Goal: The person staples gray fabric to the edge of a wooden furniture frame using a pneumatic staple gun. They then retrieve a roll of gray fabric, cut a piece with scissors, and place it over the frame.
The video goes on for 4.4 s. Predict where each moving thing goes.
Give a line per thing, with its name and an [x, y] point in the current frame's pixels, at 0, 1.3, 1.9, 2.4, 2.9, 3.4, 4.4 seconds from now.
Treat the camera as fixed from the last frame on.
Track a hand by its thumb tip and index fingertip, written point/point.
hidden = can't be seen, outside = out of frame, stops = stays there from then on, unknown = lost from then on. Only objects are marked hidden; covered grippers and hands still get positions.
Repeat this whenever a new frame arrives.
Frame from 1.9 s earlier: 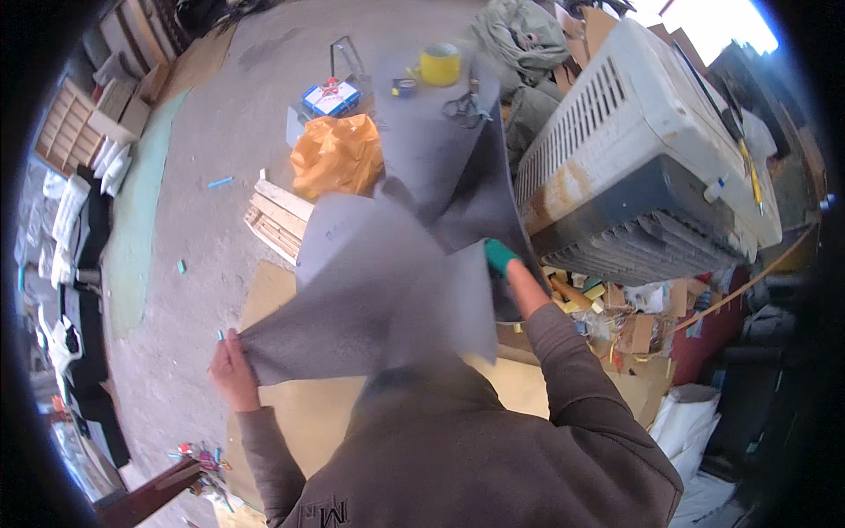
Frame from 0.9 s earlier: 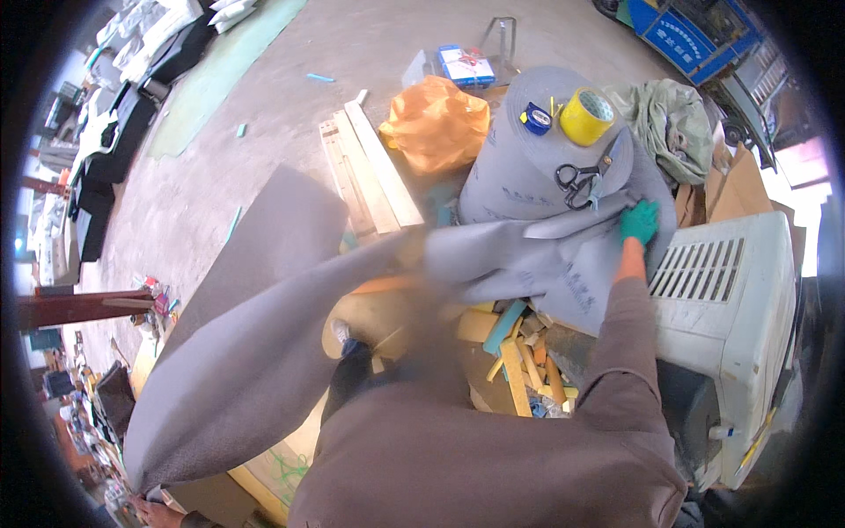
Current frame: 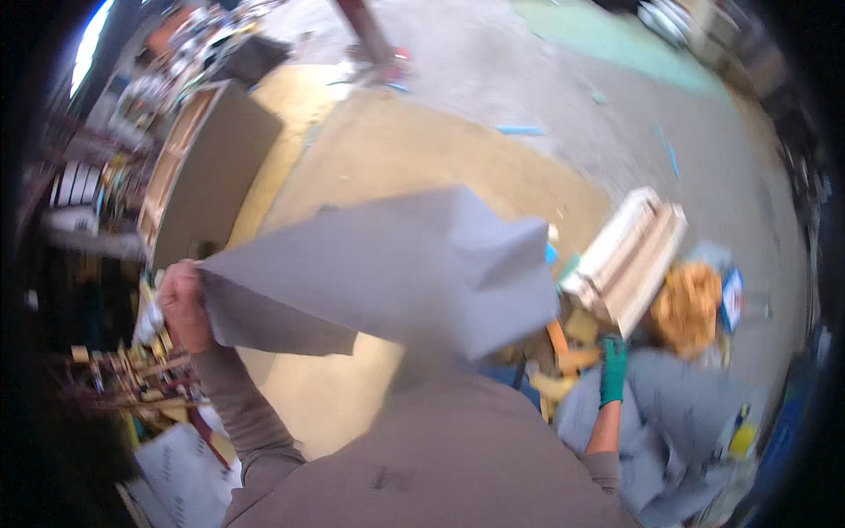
gray printed fabric sheet: [389, 275] [287, 172] [227, 183] [141, 167] [132, 153] [115, 148] [163, 171]
left hand: [186, 265]/[195, 280] [153, 144]/[149, 158] [146, 212]/[143, 212] [106, 232]/[105, 236] [84, 212]/[86, 215] unknown
right hand: [604, 351]/[609, 338] [399, 138]/[406, 147] [348, 59]/[348, 66] [203, 39]/[207, 39] [146, 62]/[149, 63] [147, 63]/[148, 60] [210, 135]/[211, 137]

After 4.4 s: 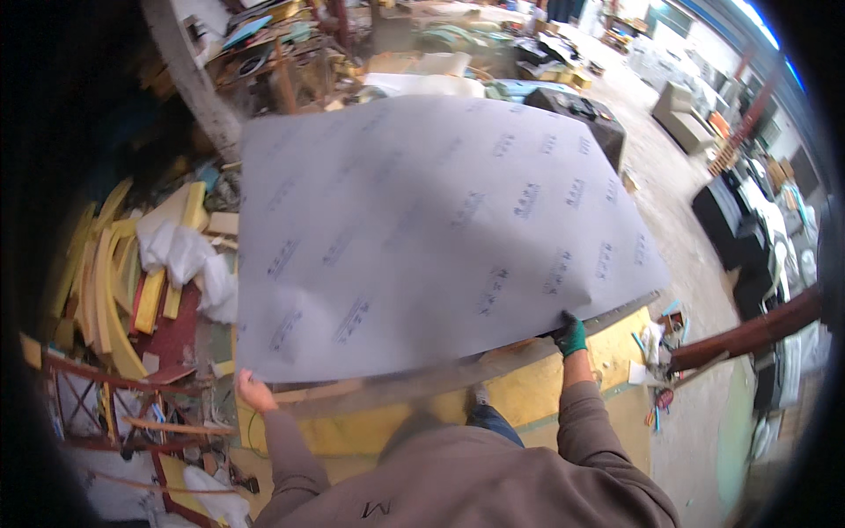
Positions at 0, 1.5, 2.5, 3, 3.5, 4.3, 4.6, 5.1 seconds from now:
gray printed fabric sheet: [429, 231] [488, 257] [512, 241] [461, 254] [464, 253] [502, 251] [498, 270] [486, 276]
left hand: [251, 380]/[248, 372] [383, 405]/[371, 390] [471, 388]/[467, 378] [475, 385]/[467, 374] [481, 383]/[471, 371] [480, 384]/[469, 370] [483, 380]/[471, 369] [495, 373]/[476, 359]
right hand: [561, 311]/[556, 308] [630, 310]/[622, 313] [646, 298]/[643, 293] [642, 300]/[635, 297] [643, 302]/[634, 301] [645, 296]/[642, 294] [649, 291]/[647, 290] [650, 290]/[650, 290]

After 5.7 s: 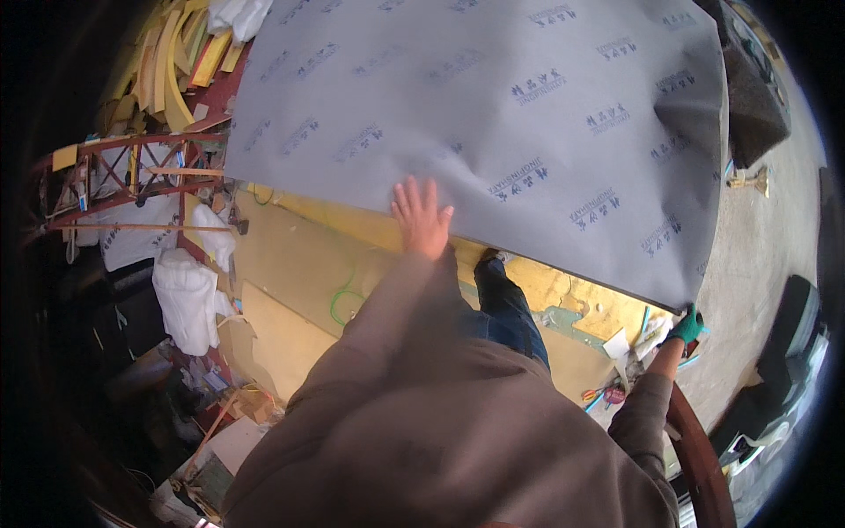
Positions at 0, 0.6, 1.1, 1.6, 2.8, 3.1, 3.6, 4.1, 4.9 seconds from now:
gray printed fabric sheet: [482, 92] [473, 77] [461, 62] [444, 60] [428, 72] [444, 75] [457, 88] [460, 86] [467, 60]
left hand: [447, 209]/[430, 181] [441, 215]/[430, 185] [427, 220]/[424, 189] [379, 227]/[390, 196] [348, 214]/[349, 183] [366, 214]/[376, 185] [361, 216]/[360, 183] [367, 218]/[356, 184] [449, 15]/[450, 2]
right hand: [692, 302]/[696, 305] [515, 236]/[532, 213] [522, 236]/[544, 215] [526, 238]/[548, 224] [534, 263]/[558, 252] [539, 290]/[561, 279] [511, 259]/[526, 233] [511, 264]/[528, 235] [488, 121]/[517, 106]

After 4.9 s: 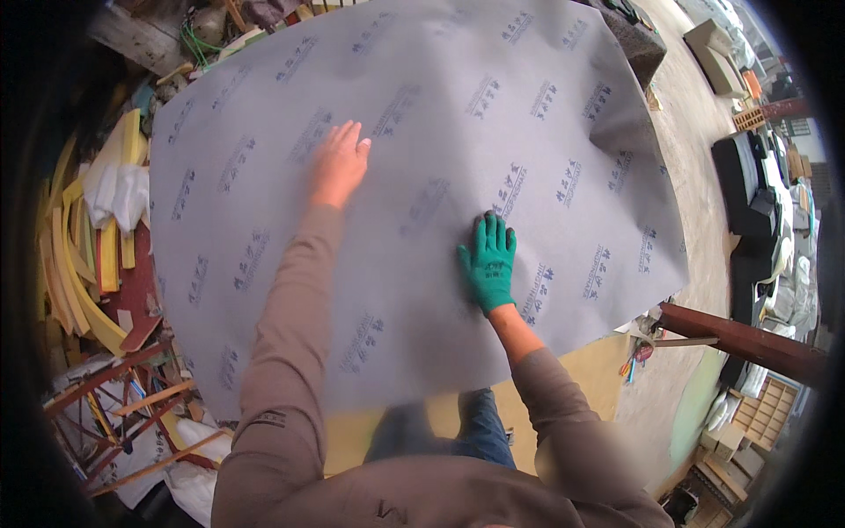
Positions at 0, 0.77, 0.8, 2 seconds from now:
gray printed fabric sheet: [409, 191] [410, 138] [411, 137] [451, 182]
left hand: [364, 142]/[355, 124] [378, 28]/[363, 14] [378, 28]/[363, 14] [340, 238]/[341, 217]
right hand: [462, 248]/[482, 218] [468, 272]/[487, 241] [468, 272]/[487, 241] [455, 248]/[474, 217]

